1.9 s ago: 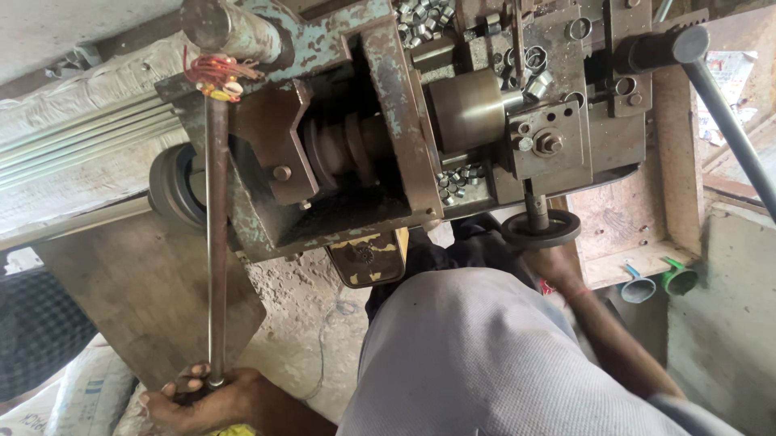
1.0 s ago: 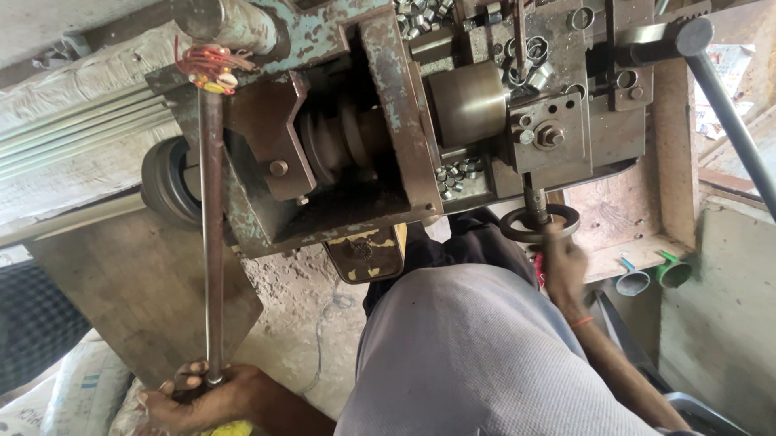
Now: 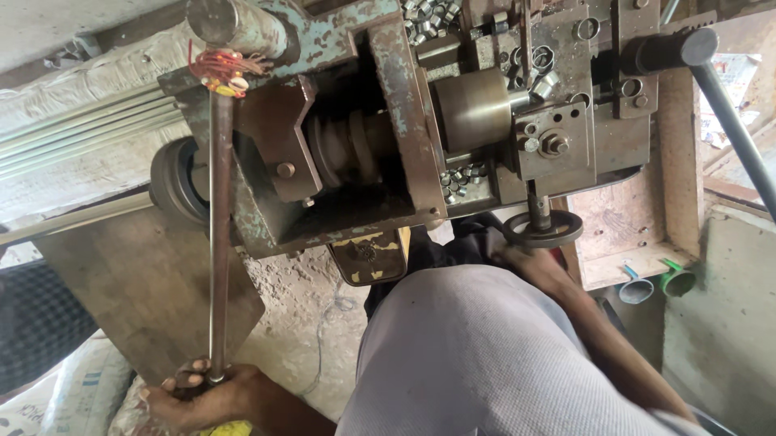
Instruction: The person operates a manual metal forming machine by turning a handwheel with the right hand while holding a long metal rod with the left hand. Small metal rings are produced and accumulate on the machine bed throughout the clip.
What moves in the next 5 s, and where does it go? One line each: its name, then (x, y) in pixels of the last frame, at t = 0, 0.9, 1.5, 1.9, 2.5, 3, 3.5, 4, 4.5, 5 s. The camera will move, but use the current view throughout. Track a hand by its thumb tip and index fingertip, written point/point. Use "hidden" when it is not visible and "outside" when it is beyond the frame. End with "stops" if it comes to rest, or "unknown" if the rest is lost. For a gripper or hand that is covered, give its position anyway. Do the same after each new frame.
right hand: (530, 249)/(522, 238) (603, 214)/(567, 246) (550, 230)/(546, 224) (526, 234)/(510, 224) (520, 237)/(517, 235) (597, 213)/(563, 244) (519, 232)/(513, 236) (519, 243)/(513, 237) (538, 236)/(531, 232) (586, 221)/(555, 230)

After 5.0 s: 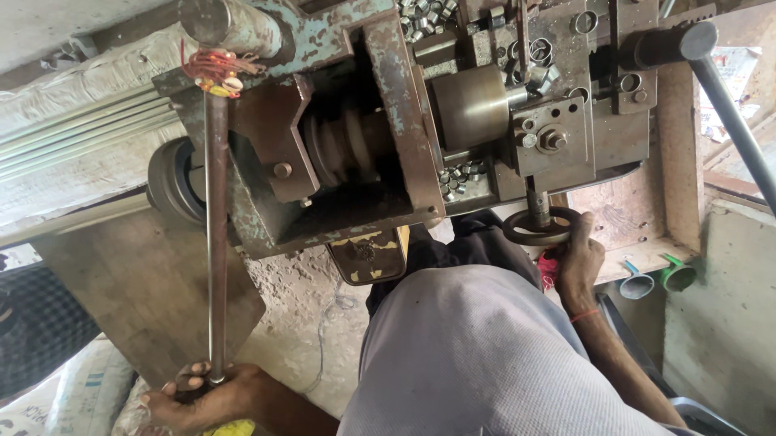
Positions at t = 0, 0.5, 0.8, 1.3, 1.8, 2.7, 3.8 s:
right hand: (588, 221)/(557, 230) (588, 217)/(562, 250) (521, 233)/(519, 229) (528, 228)/(522, 218) (537, 235)/(532, 229) (599, 217)/(567, 248) (518, 245)/(515, 246)

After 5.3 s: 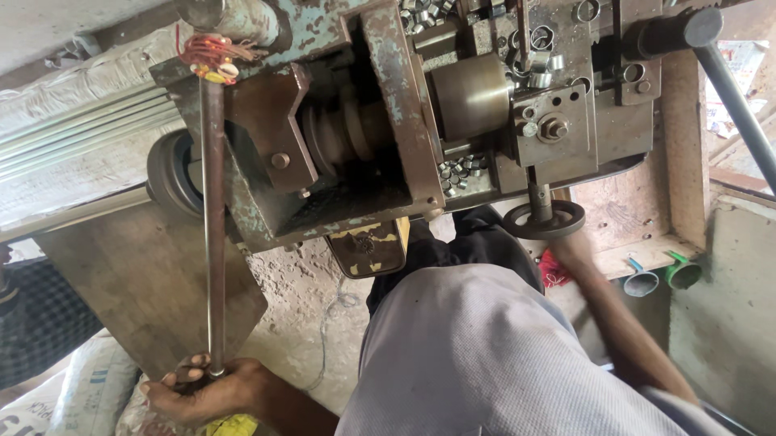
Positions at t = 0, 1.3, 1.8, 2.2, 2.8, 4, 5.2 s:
right hand: (544, 226)/(539, 223) (580, 217)/(551, 222) (600, 210)/(567, 245) (540, 222)/(539, 216) (530, 234)/(521, 225) (595, 211)/(569, 249) (544, 233)/(537, 227)

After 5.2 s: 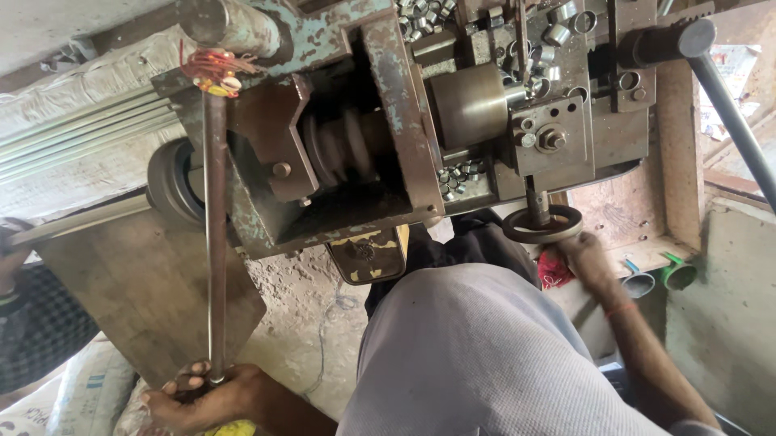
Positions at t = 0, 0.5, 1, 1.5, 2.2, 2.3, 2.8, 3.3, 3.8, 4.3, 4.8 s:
right hand: (542, 235)/(535, 230) (592, 219)/(558, 224) (591, 215)/(563, 248) (551, 242)/(540, 243) (544, 241)/(534, 235) (546, 231)/(540, 224) (599, 217)/(562, 223) (552, 226)/(534, 241) (526, 252)/(525, 246) (522, 245)/(517, 242) (565, 223)/(541, 239)

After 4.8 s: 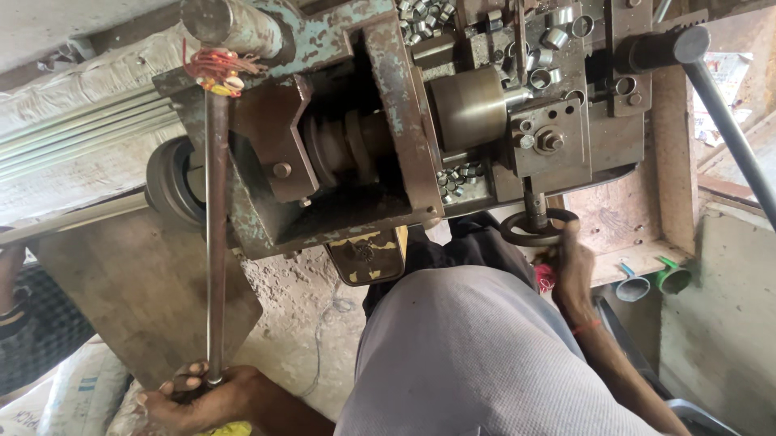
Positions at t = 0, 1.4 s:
left hand: (142, 400)/(172, 393) (206, 370)/(167, 397)
right hand: (563, 223)/(539, 239) (534, 231)/(519, 222)

